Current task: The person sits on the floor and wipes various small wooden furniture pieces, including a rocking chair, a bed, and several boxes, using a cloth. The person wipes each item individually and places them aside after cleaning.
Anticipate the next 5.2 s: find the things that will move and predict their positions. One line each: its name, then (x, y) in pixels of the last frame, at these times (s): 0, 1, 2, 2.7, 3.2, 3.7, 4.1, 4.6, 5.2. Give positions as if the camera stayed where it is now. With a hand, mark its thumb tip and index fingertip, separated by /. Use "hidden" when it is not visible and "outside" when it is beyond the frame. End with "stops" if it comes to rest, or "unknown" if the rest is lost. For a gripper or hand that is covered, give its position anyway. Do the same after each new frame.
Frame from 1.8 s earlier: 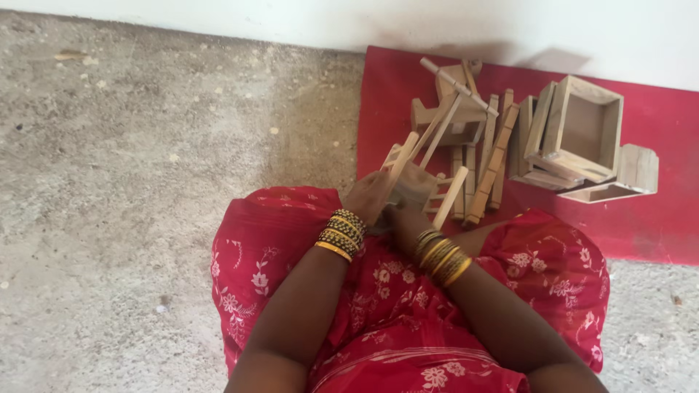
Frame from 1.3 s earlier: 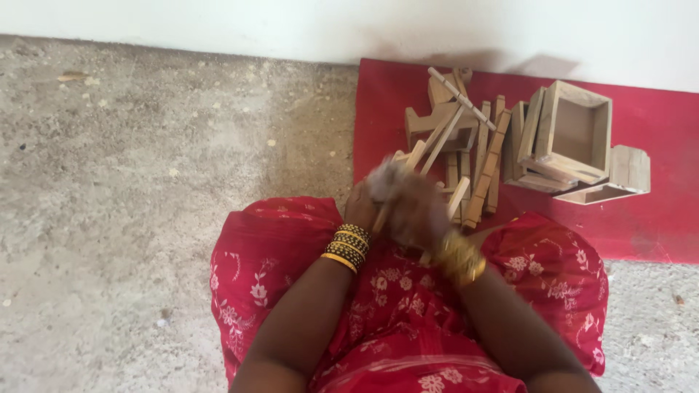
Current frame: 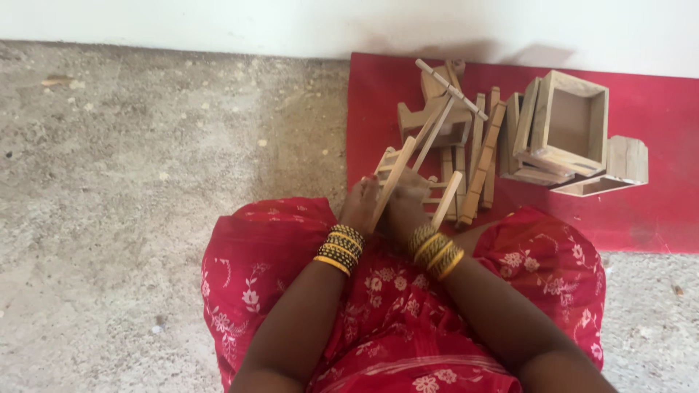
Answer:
wooden toy cart with railings: (417, 183) (414, 188) (329, 119) (218, 154) (211, 152) stops
grey wiping cloth: (404, 183) (386, 203) (475, 176) (471, 190) (506, 178) (473, 173) (463, 167) (469, 168) (482, 172)
wooden toy truck: (435, 114) (435, 114) (435, 114) (435, 114) (435, 114) (435, 114) (429, 120) (421, 135) (419, 151)
left hand: (376, 175)/(378, 184) (390, 208)/(370, 176) (315, 132)/(310, 124) (197, 169)/(196, 167) (195, 138)/(168, 129) (366, 154)/(342, 150) (374, 135)/(362, 147) (353, 162)/(345, 149) (379, 171)/(382, 142)
right hand: (383, 201)/(384, 185) (385, 234)/(383, 228) (498, 173)/(497, 165) (489, 188)/(490, 181) (526, 178)/(531, 170) (495, 175)/(500, 164) (486, 168)/(490, 159) (490, 167)/(492, 156) (501, 170)/(505, 163)

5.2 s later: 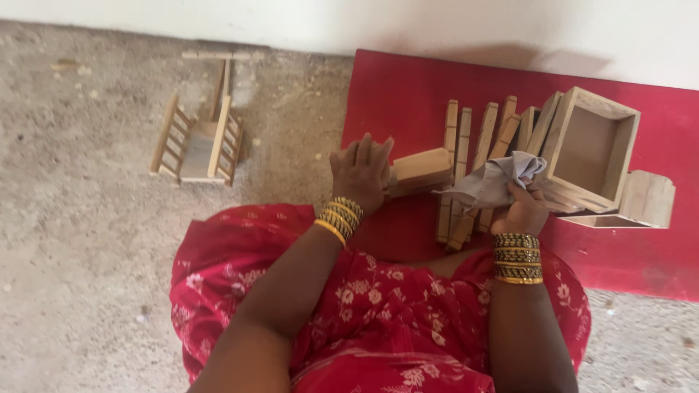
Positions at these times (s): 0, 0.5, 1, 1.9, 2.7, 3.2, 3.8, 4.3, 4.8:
grey wiping cloth: (494, 181) (493, 175) (495, 167) (406, 162) (424, 154) (417, 159) (436, 195) (364, 160) (441, 197)
wooden toy truck: (402, 175) (386, 183) (388, 187) (381, 172) (387, 163) (386, 167) (384, 174) (400, 175) (387, 174)
left hand: (381, 173)/(386, 143) (377, 190)/(379, 140) (382, 188)/(382, 133) (381, 207)/(380, 155) (375, 217)/(370, 171) (374, 216)/(371, 170) (393, 206)/(382, 144) (378, 188)/(356, 150) (406, 206)/(389, 145)
right hand: (515, 182)/(520, 174) (510, 175)/(513, 167) (512, 168)/(517, 159) (401, 176)/(406, 175) (414, 171)/(424, 157) (419, 164)/(417, 167) (442, 182)/(445, 187) (360, 190)/(359, 167) (442, 203)/(443, 190)

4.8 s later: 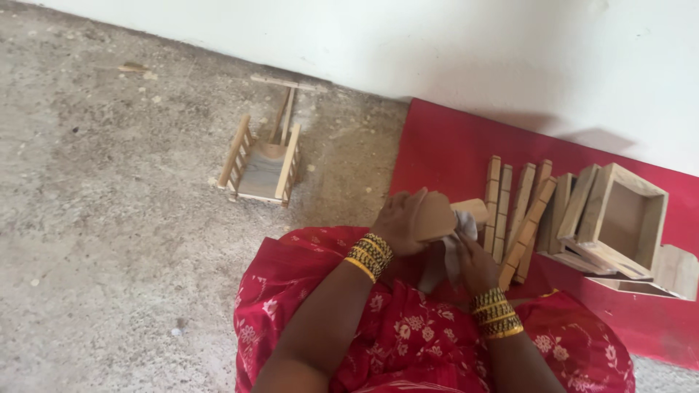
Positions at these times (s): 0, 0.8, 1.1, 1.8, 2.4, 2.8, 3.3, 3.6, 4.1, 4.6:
grey wiping cloth: (459, 240) (430, 248) (410, 253) (498, 251) (433, 239) (403, 218) (420, 240) (404, 241) (404, 231) (421, 239)
wooden toy truck: (441, 217) (332, 141) (325, 147) (328, 159) stops
grooved wooden stick: (525, 235) (525, 235) (525, 235) (518, 234) (416, 212) (421, 210) (429, 222) (417, 219) (414, 218) (419, 224)
left hand: (431, 245)/(423, 186) (331, 170)/(307, 145) (329, 171)/(292, 146) (390, 232)/(378, 209) (357, 176)/(370, 178) (391, 193)/(412, 190) (393, 189)/(419, 178) (376, 195)/(400, 182) (392, 201)/(417, 189) (399, 196)/(424, 182)
right hand: (460, 246)/(461, 234) (416, 264)/(427, 241) (414, 261)/(410, 248) (490, 258)/(511, 246) (428, 261)/(430, 229) (381, 231)/(392, 206) (396, 240)/(403, 228) (390, 243)/(393, 229) (386, 236)/(398, 211) (415, 246)/(408, 227)

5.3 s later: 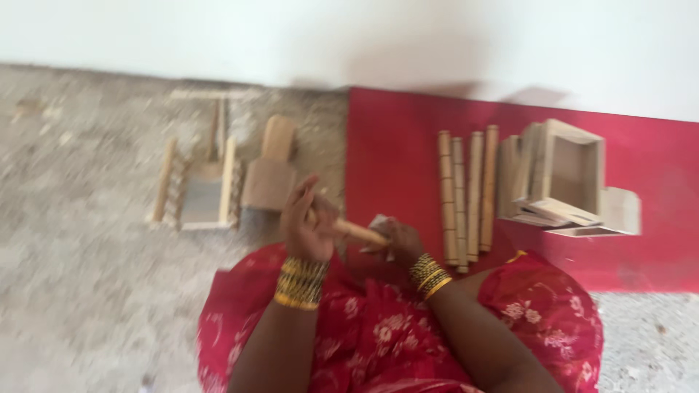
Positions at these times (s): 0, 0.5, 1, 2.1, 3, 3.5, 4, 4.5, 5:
grey wiping cloth: (381, 229) (371, 243) (338, 236) (341, 233) (389, 230) (353, 200) (471, 223) (445, 203) (425, 213)
wooden toy truck: (271, 169) (271, 169) (271, 169) (271, 169) (271, 169) (261, 164) (245, 166) (246, 174) (246, 174)
grooved wooden stick: (355, 230) (376, 235) (389, 234) (397, 231) (385, 179) (304, 161) stops
grooved wooden stick: (448, 198) (448, 198) (448, 198) (448, 198) (448, 198) (448, 198) (448, 198) (446, 188) (399, 193)
left hand: (313, 197)/(324, 181) (317, 215)/(334, 183) (313, 219)/(327, 217) (320, 226)/(329, 180) (295, 200)/(304, 210) (264, 194)/(263, 192) (238, 203)/(243, 206) (291, 195)/(287, 197) (333, 180)/(330, 180)
right hand: (366, 239)/(375, 218) (366, 235)/(369, 229) (340, 232)/(337, 230) (329, 257)/(347, 221) (389, 203)/(385, 213) (361, 191)/(357, 182) (484, 208)/(489, 202) (435, 215)/(451, 196) (422, 223)/(419, 209)

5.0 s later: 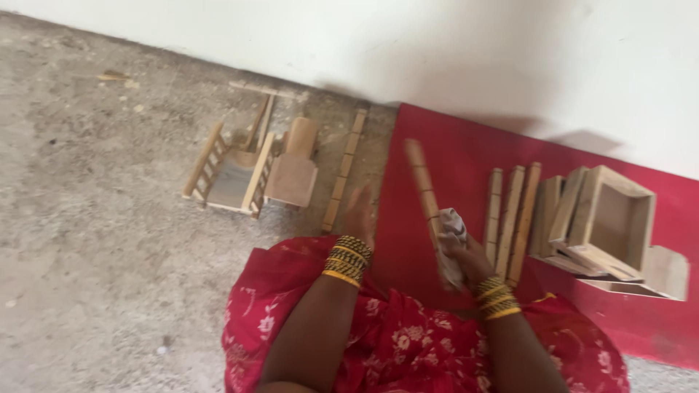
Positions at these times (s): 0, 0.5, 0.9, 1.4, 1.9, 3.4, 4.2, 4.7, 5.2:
grey wiping cloth: (451, 238) (397, 225) (401, 247) (371, 230) (384, 249) (488, 240) (404, 238) (411, 252) (405, 237)
grooved wooden stick: (431, 212) (403, 228) (400, 233) (399, 241) (393, 234) (361, 171) stops
pale grooved wooden stick: (491, 227) (491, 227) (491, 227) (491, 227) (491, 227) (487, 231) (395, 231) (398, 241) (400, 242)
left hand: (366, 189)/(363, 189) (361, 185)/(378, 170) (359, 187)/(369, 165) (357, 193)/(368, 169) (374, 207)/(391, 178) (333, 182)/(327, 173) (339, 168)/(358, 166) (339, 177)/(363, 174) (339, 181)/(355, 181)
right hand: (446, 247)/(445, 233) (395, 242)/(388, 236) (395, 247)/(398, 235) (378, 228)/(376, 224) (394, 214)/(374, 233) (486, 238)/(501, 231) (392, 238)/(391, 236) (400, 251)/(407, 247) (388, 239)/(393, 234)

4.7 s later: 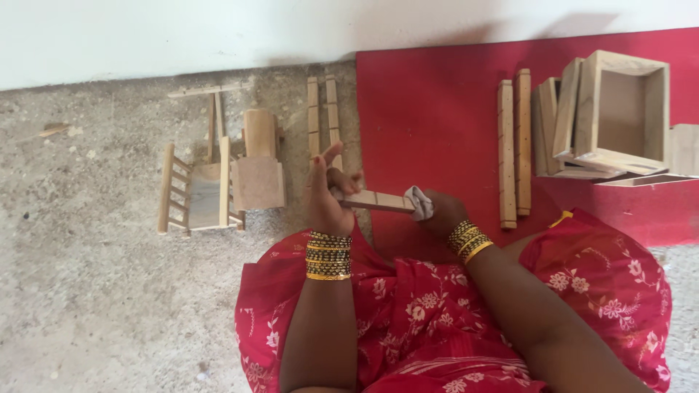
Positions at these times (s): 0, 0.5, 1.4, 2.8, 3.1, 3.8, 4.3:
grey wiping cloth: (418, 203) (407, 191) (418, 192) (401, 213) (428, 212) (421, 214) (371, 179)
pale grooved wooden stick: (395, 203) (398, 204) (398, 202) (391, 221) (403, 210) (371, 197) (343, 138)
left hand: (314, 158)/(339, 146) (317, 161)/(335, 154) (312, 156)/(327, 152) (353, 168)/(387, 171) (336, 165)/(366, 166) (295, 166)/(302, 154) (299, 167)/(299, 157)
right hand: (407, 207)/(413, 200) (391, 199)/(395, 191) (409, 205)/(420, 180) (391, 176)/(379, 199) (423, 182)/(414, 205) (421, 187)/(416, 212) (366, 166)/(361, 169)

